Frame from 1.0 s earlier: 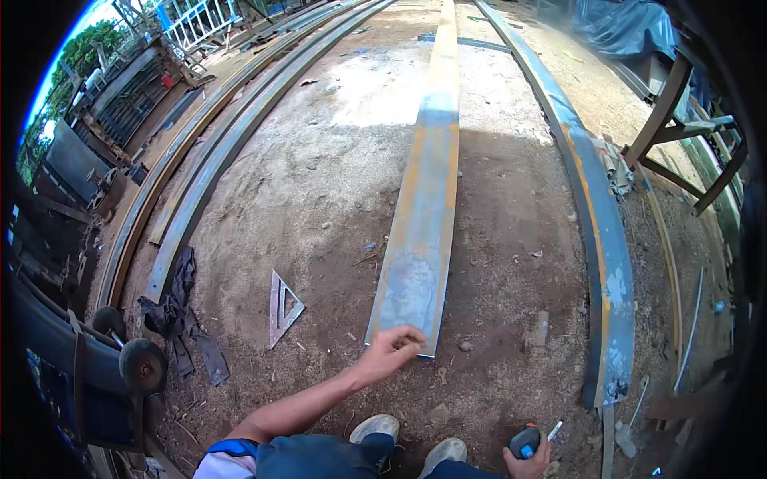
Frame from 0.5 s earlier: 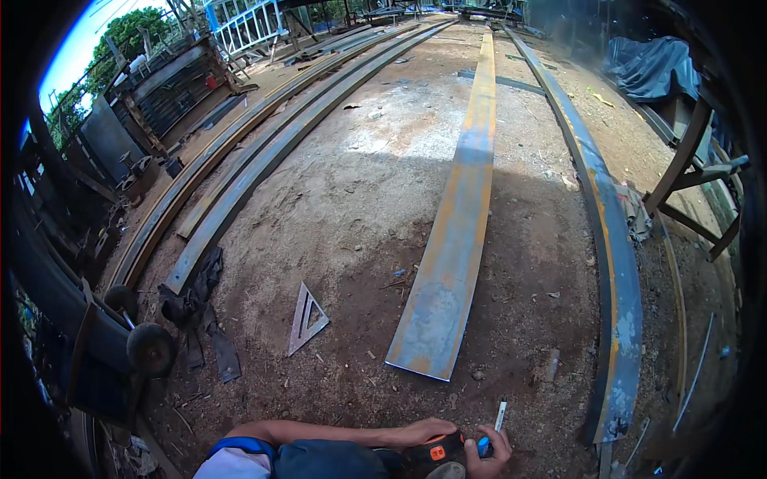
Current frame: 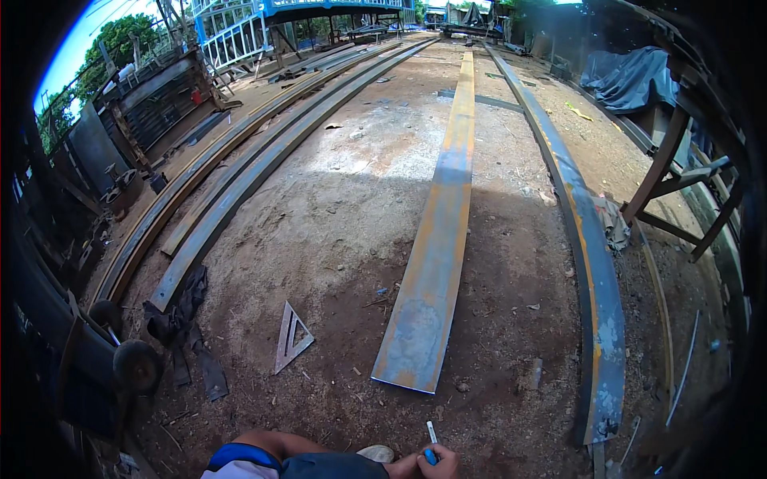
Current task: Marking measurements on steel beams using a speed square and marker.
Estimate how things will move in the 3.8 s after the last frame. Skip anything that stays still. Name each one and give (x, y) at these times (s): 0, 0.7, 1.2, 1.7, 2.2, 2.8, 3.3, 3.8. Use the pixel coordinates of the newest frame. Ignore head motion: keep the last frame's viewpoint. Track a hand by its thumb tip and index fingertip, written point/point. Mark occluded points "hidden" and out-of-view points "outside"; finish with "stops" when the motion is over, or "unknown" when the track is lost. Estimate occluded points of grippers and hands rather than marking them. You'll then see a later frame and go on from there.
black and orange tape measure: (457, 477) outside outside (448, 450) (447, 461) (357, 466) (341, 464) (350, 459)
white marker with blue end: (431, 438) outside outside (485, 429) (493, 427) (540, 464) outside outside
left hand: (444, 461)/(452, 461) outside outside (452, 439)/(458, 448) (463, 467)/(456, 464) (385, 475)/outside (371, 474)/outside (378, 464)/(364, 473)
right hand: (418, 453)/(422, 453) outside outside (467, 448)/(472, 437) (470, 450)/(480, 443) (516, 473)/(523, 474) outside outside

